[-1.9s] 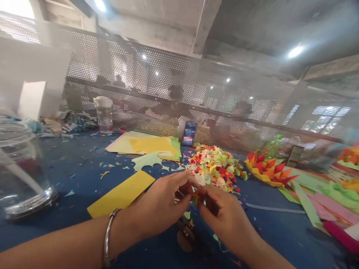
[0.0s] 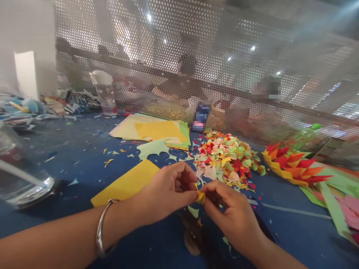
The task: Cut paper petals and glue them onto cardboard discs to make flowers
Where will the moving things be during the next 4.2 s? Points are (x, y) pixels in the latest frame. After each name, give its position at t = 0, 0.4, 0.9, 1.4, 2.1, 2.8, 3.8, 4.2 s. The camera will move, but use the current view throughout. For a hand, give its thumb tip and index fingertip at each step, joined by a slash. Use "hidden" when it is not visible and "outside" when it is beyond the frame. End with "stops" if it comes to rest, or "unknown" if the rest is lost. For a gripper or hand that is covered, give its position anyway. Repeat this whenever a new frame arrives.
small folded yellow paper petal: (200, 197) (196, 197) (186, 227) (193, 214) (204, 197) (204, 196) (203, 199) (202, 199)
left hand: (201, 198)/(194, 185) (196, 196)/(196, 184) (192, 230)/(196, 206) (189, 187)/(193, 179) (189, 197)/(201, 200) (189, 197)/(202, 198) (199, 201)/(197, 197) (196, 199)/(197, 199)
right hand: (202, 196)/(201, 199) (203, 202)/(200, 205) (194, 228)/(186, 228) (197, 216)/(193, 217) (207, 200)/(203, 196) (207, 200)/(203, 196) (204, 200)/(202, 199) (204, 200)/(201, 201)

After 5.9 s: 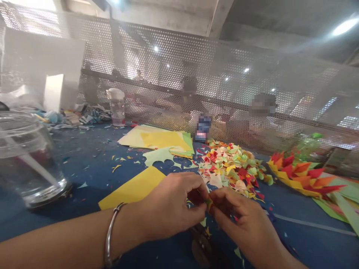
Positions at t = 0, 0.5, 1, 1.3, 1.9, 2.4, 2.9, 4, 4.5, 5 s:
small folded yellow paper petal: (209, 203) (205, 202) (206, 203) (208, 201) (209, 202) (208, 201) (207, 199) (207, 210) (207, 212) (206, 209)
left hand: (201, 207)/(206, 206) (197, 207)/(201, 205) (197, 207)/(201, 207) (199, 206)/(202, 205) (199, 206)/(202, 204) (198, 207)/(203, 206) (197, 204)/(201, 203) (195, 210)/(200, 213) (194, 212)/(200, 216) (194, 213)/(198, 216)
right hand: (212, 205)/(207, 207) (208, 205)/(203, 206) (209, 208)/(205, 211) (209, 205)/(207, 210) (209, 205)/(208, 209) (209, 204)/(209, 209) (212, 205)/(209, 209) (213, 211)/(210, 219) stops

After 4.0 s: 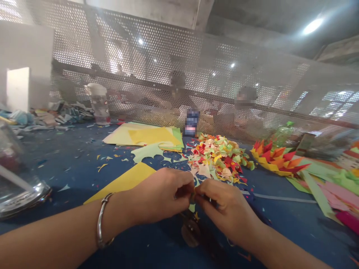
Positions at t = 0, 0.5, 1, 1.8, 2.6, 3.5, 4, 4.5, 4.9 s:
small folded yellow paper petal: (194, 196) (194, 198) (193, 195) (190, 182) (191, 180) (198, 188) stops
blue hot glue gun: (248, 199) (248, 199) (248, 199) (248, 199) (283, 208) (260, 206) (260, 211) stops
left hand: (182, 197)/(187, 199) (182, 199)/(188, 202) (182, 200)/(186, 202) (184, 180)/(184, 181) (185, 180)/(184, 180) (190, 188)/(193, 190) (189, 190)/(194, 193) stops
right hand: (199, 196)/(197, 204) (199, 197)/(197, 205) (196, 196)/(196, 205) (250, 204)/(253, 209) (275, 197)/(269, 198) (245, 217)/(246, 223) (245, 225)/(241, 222) (244, 227)/(239, 230) (243, 225)/(241, 238)

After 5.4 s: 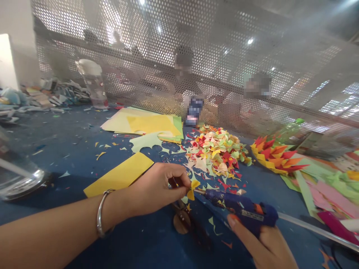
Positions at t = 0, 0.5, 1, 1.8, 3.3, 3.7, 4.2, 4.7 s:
small folded yellow paper petal: (193, 189) (193, 185) (188, 175) (178, 157) (178, 163) (183, 174) (185, 177) (185, 178)
blue hot glue gun: (246, 210) (244, 209) (240, 199) hidden hidden (213, 183) stops
left hand: (184, 189)/(187, 193) (185, 187)/(185, 190) (182, 179)/(181, 177) (175, 162)/(173, 158) (174, 166)/(174, 166) (177, 175)/(179, 176) (175, 179)/(180, 181) (179, 180)/(179, 181)
right hand: (229, 220)/(224, 227) (226, 216)/(229, 238) (231, 207)/(249, 229) (205, 189)/(206, 195) (192, 173)/(191, 177) (195, 177)/(193, 181) (194, 179)/(192, 184) (193, 180)/(191, 180)

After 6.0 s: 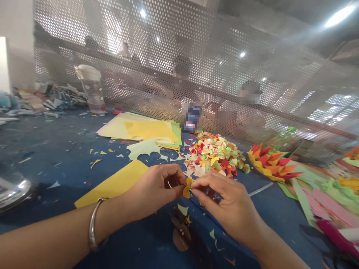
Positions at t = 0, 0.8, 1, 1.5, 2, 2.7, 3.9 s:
small folded yellow paper petal: (187, 188) (187, 190) (186, 190) (187, 191) (187, 190) (187, 189) (187, 179)
left hand: (184, 192)/(182, 189) (178, 193)/(183, 193) (178, 192)/(182, 193) (178, 193)/(183, 194) (180, 194)/(182, 190) (181, 193)/(182, 191) (183, 182)/(183, 184)
right hand: (197, 190)/(193, 193) (196, 192)/(192, 196) (197, 192)/(192, 197) (197, 193)/(192, 198) (195, 193)/(191, 189) (197, 190)/(191, 192) (202, 185)/(198, 179)

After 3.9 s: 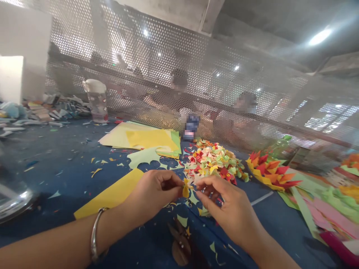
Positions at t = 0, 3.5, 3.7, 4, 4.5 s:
blue hot glue gun: (237, 229) (237, 229) (237, 229) (237, 229) (269, 223)
yellow rectangular paper sheet: (111, 195) (104, 212) (107, 209) (101, 204) (105, 193)
left hand: (183, 191)/(183, 193) (142, 196)/(142, 165) (141, 194)/(144, 165) (132, 192)/(145, 166) (191, 221)/(198, 226)
right hand: (201, 194)/(197, 187) (246, 238)/(247, 231) (247, 234)/(248, 229) (247, 232)/(247, 226) (271, 224)/(270, 216)

